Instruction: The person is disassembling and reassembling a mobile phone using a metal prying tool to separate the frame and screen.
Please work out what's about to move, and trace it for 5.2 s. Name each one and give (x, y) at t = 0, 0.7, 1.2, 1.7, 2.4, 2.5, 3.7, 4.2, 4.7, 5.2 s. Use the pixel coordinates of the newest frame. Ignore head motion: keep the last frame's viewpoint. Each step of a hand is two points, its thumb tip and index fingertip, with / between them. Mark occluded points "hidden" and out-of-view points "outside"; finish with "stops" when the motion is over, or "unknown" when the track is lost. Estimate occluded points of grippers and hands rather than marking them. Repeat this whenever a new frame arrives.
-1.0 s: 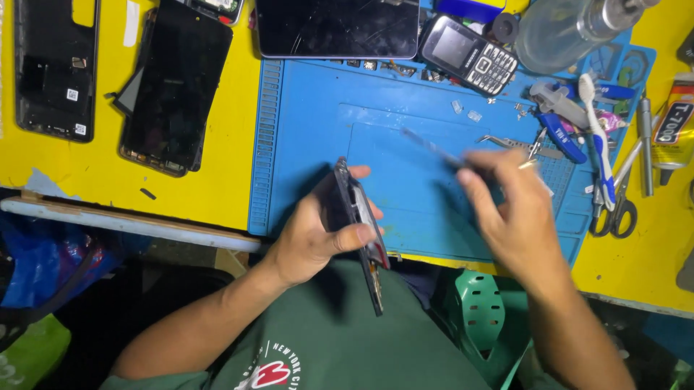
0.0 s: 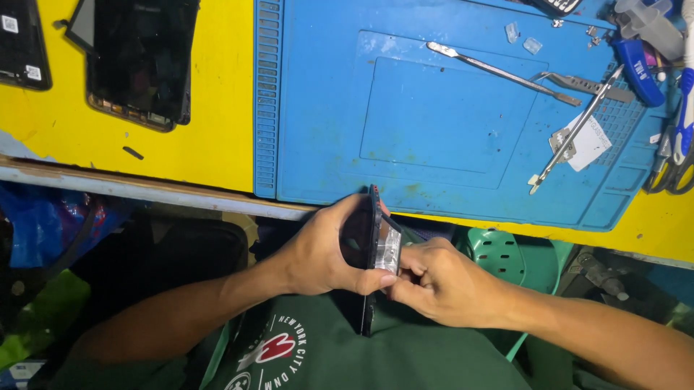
black phone frame: (369, 255) (362, 257) (369, 270) (369, 271) (359, 267) (358, 268) (357, 267) (356, 268) (349, 266) (345, 264)
phone battery with silver film: (388, 247) (381, 240) (384, 253) (386, 256) (382, 252) (381, 251) (374, 256) stops
left hand: (389, 280)/(385, 225) (391, 260)/(384, 220) (397, 291)/(386, 198) (389, 302)/(388, 216) (377, 298)/(389, 231) (374, 298)/(390, 227) (375, 301)/(380, 210) (375, 300)/(386, 221) (366, 297)/(379, 238) (362, 298)/(378, 239)
right hand: (388, 281)/(421, 284) (386, 260)/(416, 285) (399, 296)/(407, 303) (382, 300)/(414, 305) (381, 297)/(415, 301) (380, 296)/(417, 301) (382, 308)/(398, 307) (369, 304)/(421, 305) (371, 299)/(424, 296) (369, 299)/(415, 301)

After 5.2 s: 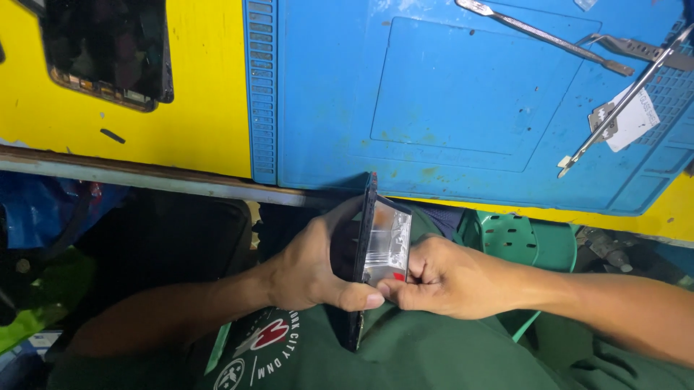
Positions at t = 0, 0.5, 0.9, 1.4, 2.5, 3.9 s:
left hand: (380, 297)/(395, 228) (385, 321)/(392, 197) (402, 300)/(400, 214) (393, 278)/(392, 221) (394, 289)/(395, 215) (375, 283)/(389, 230)
right hand: (384, 290)/(434, 293) (396, 280)/(435, 288) (380, 265)/(433, 277) (386, 263)/(450, 269) (382, 293)/(418, 292) (381, 283)/(430, 289)

